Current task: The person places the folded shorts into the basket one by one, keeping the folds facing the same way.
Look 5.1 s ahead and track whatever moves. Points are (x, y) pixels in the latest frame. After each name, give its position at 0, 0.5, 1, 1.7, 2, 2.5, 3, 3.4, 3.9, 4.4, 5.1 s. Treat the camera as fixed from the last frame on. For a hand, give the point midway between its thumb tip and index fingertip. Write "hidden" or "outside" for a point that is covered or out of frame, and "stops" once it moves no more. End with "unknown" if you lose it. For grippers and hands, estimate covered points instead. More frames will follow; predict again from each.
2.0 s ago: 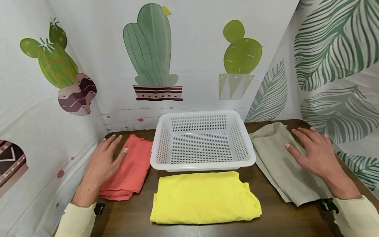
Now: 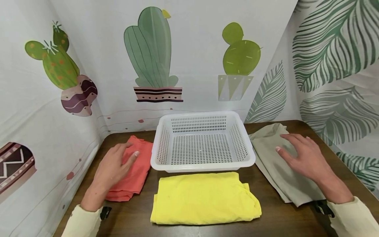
left hand: (135, 150) (140, 154) (144, 155) (148, 158) (150, 160) (153, 162) (156, 166) (159, 170) (162, 172) (165, 175) (165, 181)
right hand: (282, 142) (277, 144) (274, 145) (271, 147) (269, 148) (266, 150) (263, 154) (260, 156) (257, 159) (252, 163) (247, 165)

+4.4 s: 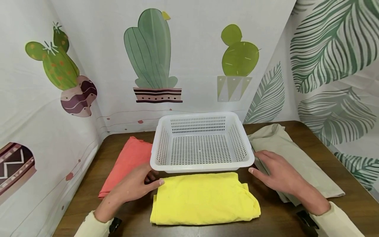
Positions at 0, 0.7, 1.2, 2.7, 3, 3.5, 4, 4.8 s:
left hand: (164, 175) (164, 182) (166, 183) (164, 193) (165, 192) (165, 190) (165, 193) (169, 192)
right hand: (251, 163) (246, 165) (244, 167) (243, 187) (241, 189) (240, 189) (239, 187) (236, 190)

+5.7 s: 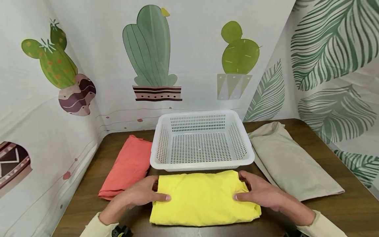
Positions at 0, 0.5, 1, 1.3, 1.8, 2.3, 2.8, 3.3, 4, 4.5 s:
yellow folded shorts: (203, 199) (203, 200) (203, 201) (203, 202) (203, 204) (203, 207) (205, 204) (207, 196) (209, 183) (208, 174)
left hand: (170, 192) (172, 192) (173, 192) (172, 193) (167, 197) (164, 200) (167, 193) (168, 186) (172, 172) (170, 164)
right hand: (235, 190) (236, 190) (236, 191) (236, 192) (237, 193) (240, 193) (244, 190) (245, 183) (247, 171) (244, 164)

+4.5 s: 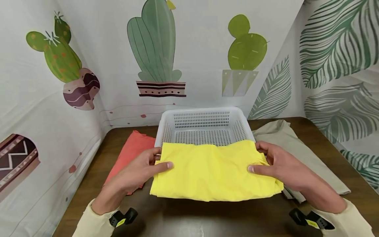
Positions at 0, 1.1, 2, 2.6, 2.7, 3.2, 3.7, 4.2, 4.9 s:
yellow folded shorts: (212, 172) (212, 158) (210, 150) (208, 143) (208, 143) (208, 137) stops
left hand: (174, 161) (176, 151) (175, 143) (175, 137) (175, 136) (173, 129) (174, 129) (175, 131) (174, 134)
right hand: (249, 162) (248, 147) (245, 137) (244, 131) (243, 131) (241, 124) (239, 125) (239, 126) (237, 129)

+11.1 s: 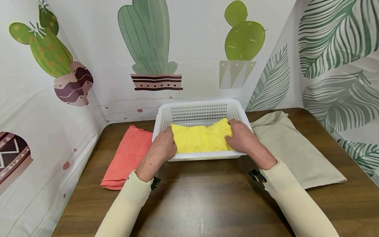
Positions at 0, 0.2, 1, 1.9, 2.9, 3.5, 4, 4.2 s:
left hand: (172, 134) (172, 134) (172, 134) (175, 133) (177, 132) (177, 133) (178, 138) (177, 141)
right hand: (230, 128) (230, 128) (231, 128) (231, 128) (232, 127) (234, 127) (243, 124) (246, 123)

